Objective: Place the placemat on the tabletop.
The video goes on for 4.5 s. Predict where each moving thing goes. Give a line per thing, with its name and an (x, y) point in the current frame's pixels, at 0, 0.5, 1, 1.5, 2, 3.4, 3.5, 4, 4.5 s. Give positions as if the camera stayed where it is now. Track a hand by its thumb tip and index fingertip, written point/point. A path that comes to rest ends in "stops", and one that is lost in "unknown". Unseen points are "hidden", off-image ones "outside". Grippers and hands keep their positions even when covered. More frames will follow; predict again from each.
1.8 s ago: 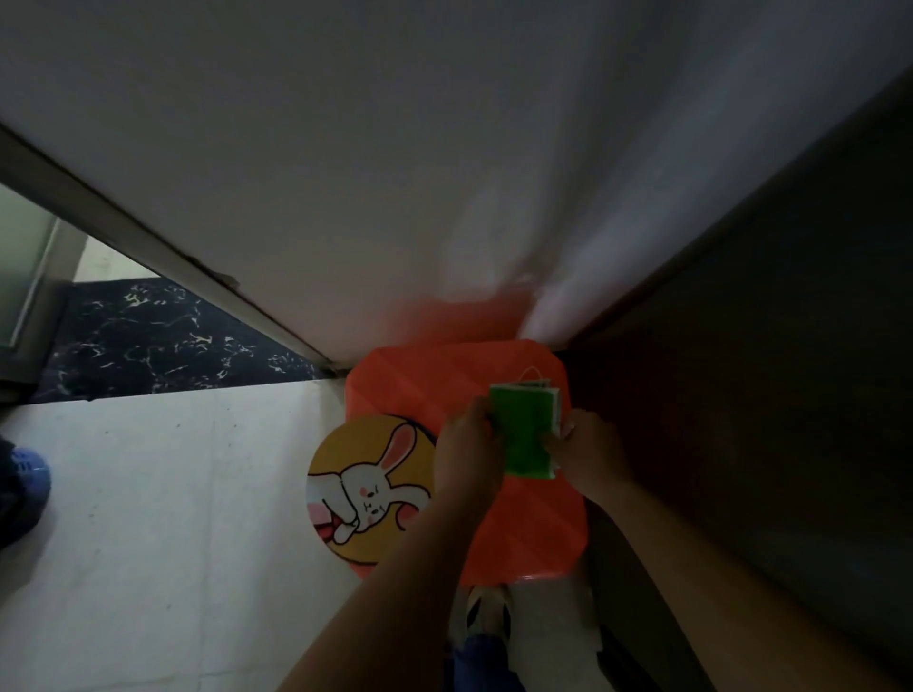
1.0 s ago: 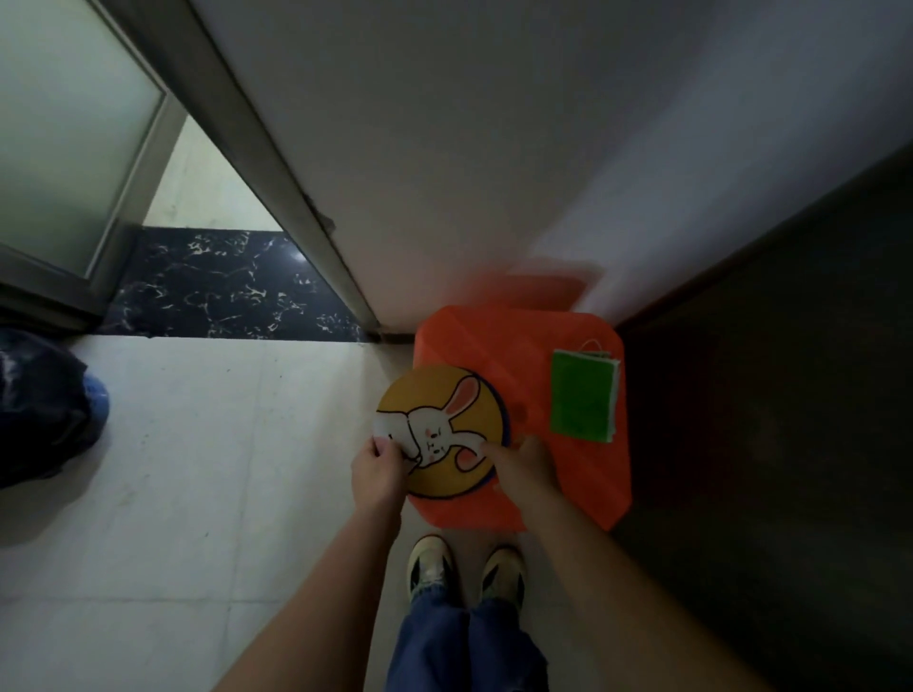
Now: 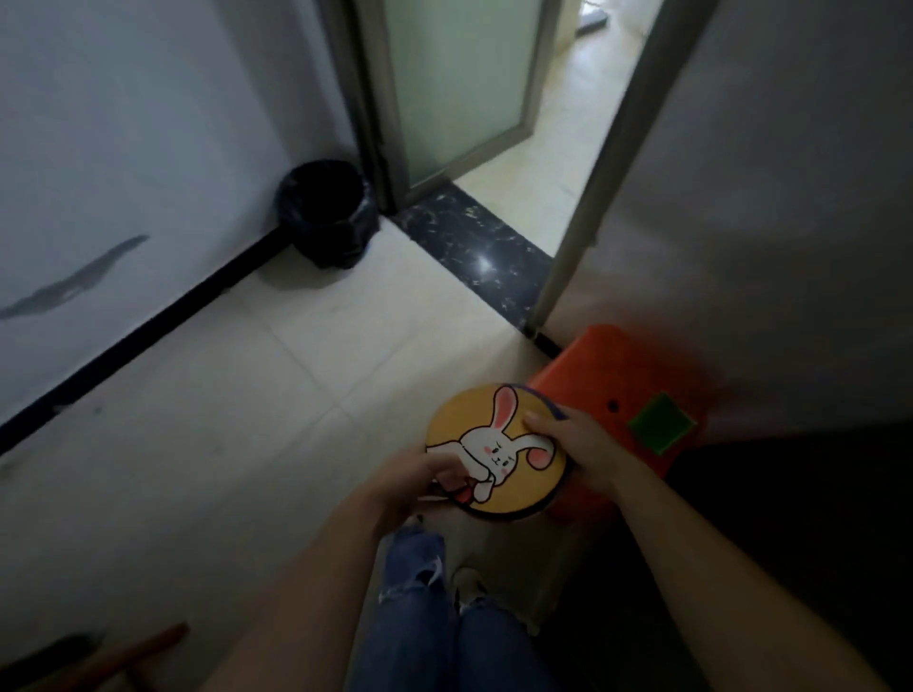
yellow rabbit placemat: (495, 448) (159, 657) hidden hidden hidden outside outside hidden hidden
left hand: (466, 472)/(461, 468) outside unknown
right hand: (521, 421)/(513, 418) (188, 590)/(197, 568) unknown

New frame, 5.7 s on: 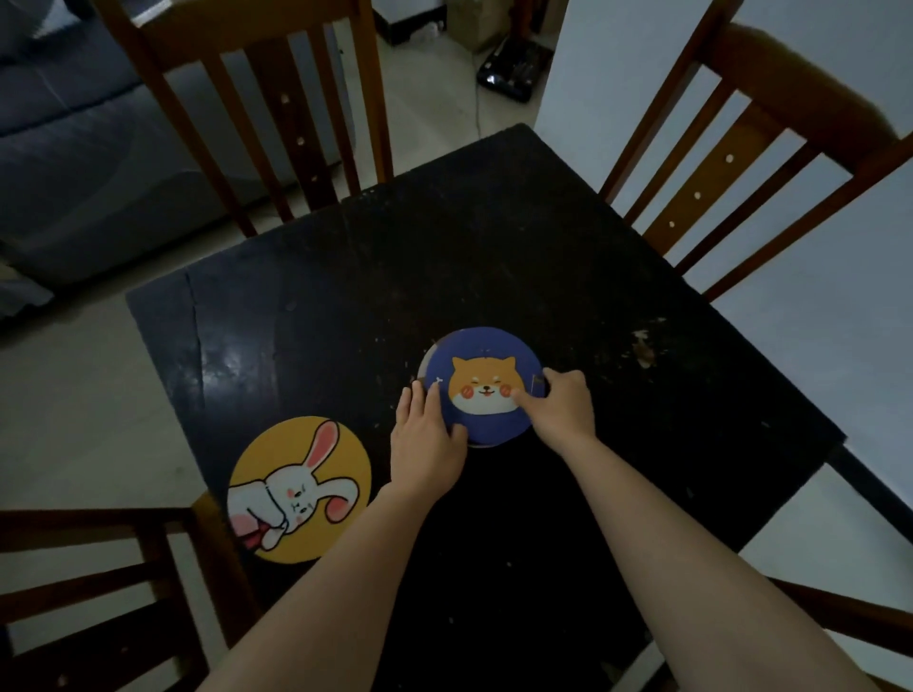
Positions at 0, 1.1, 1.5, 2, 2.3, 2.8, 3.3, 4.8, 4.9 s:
blue dog placemat: (485, 385) (541, 421) (594, 504) (607, 500) (606, 503) (613, 509) stops
brown bear placemat: hidden (464, 380) (464, 380) (464, 380) (464, 380) (470, 388) (473, 387) (599, 285) (599, 287)
left hand: (457, 417)/(437, 377) (499, 426)/(490, 410) (569, 508)/(553, 465) (577, 514)/(577, 469) (582, 510)/(574, 467) (475, 409)/(417, 373) (450, 394)/(420, 366) (584, 252)/(580, 230) (581, 255)/(576, 234)
right hand: (514, 387)/(545, 377) (585, 396)/(569, 386) (649, 476)/(636, 465) (664, 475)/(669, 466) (663, 469)/(669, 455) (530, 394)/(546, 374) (512, 391)/(528, 374) (633, 309)/(630, 325) (633, 310)/(631, 324)

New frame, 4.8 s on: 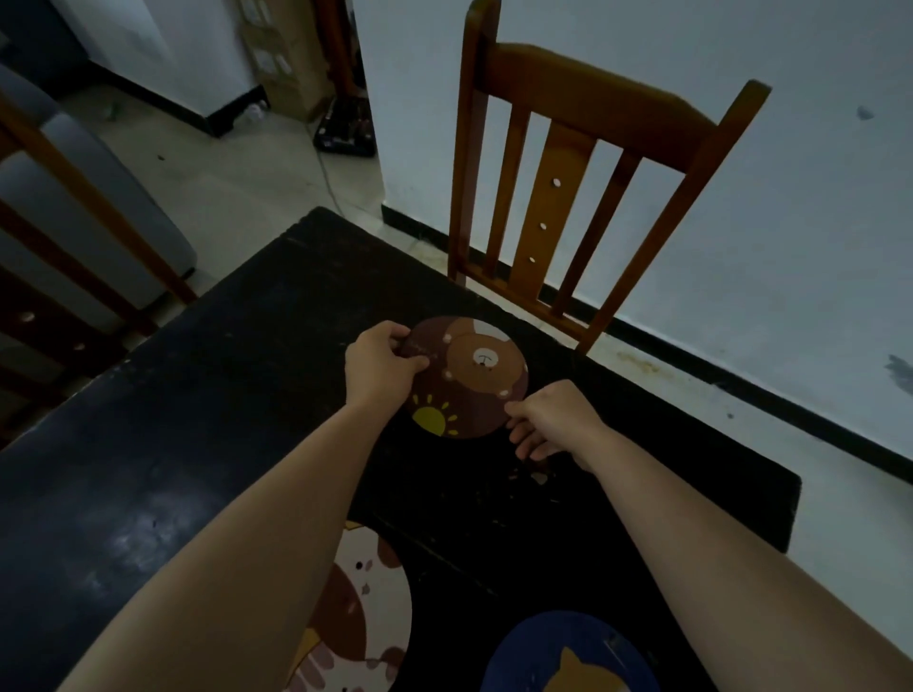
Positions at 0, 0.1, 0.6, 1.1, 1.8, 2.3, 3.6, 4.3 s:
orange cat placemat: (354, 611) (354, 611) (354, 611) (354, 611) (355, 584) (329, 559) (207, 431) (208, 412)
left hand: (422, 355)/(410, 326) (421, 358)/(408, 332) (421, 360)/(410, 343) (365, 411)/(345, 366) (230, 648)/(217, 611) (203, 583)/(226, 569) (90, 476)/(76, 466) (99, 458)/(80, 452)
right hand: (505, 408)/(509, 428) (505, 408)/(509, 427) (507, 401)/(515, 423) (477, 415)/(482, 427) (394, 604)/(394, 622) (313, 576)/(299, 495) (208, 463)/(202, 475) (211, 435)/(220, 456)

